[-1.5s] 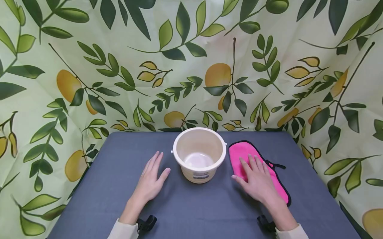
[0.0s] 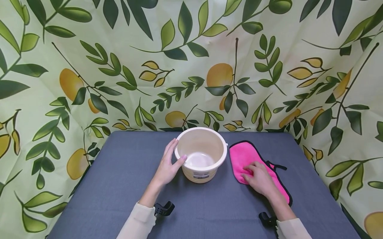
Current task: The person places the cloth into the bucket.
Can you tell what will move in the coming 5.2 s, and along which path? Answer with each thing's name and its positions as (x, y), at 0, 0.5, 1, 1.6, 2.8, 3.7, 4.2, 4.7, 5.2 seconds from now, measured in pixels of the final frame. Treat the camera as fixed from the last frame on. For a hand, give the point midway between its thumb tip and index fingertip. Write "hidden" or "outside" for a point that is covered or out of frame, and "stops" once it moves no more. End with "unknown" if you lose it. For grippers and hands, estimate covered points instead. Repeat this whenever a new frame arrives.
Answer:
pink cloth with black trim: (258, 170) (258, 170) (249, 166) (251, 164) (247, 140) (227, 123) (211, 123) (206, 137) (202, 136)
right hand: (246, 174) (247, 175) (251, 167) (258, 152) (256, 118) (235, 95) (216, 94) (209, 113) (204, 113)

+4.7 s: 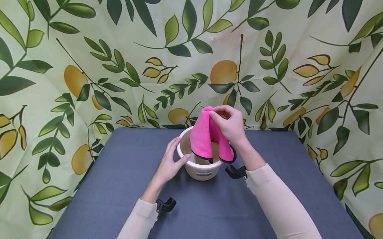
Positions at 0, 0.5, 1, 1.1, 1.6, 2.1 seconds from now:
pink cloth with black trim: (209, 135) (205, 134) (206, 144) (204, 144) (201, 146) (201, 151)
right hand: (213, 111) (207, 111) (208, 126) (207, 129) (203, 141) (206, 137)

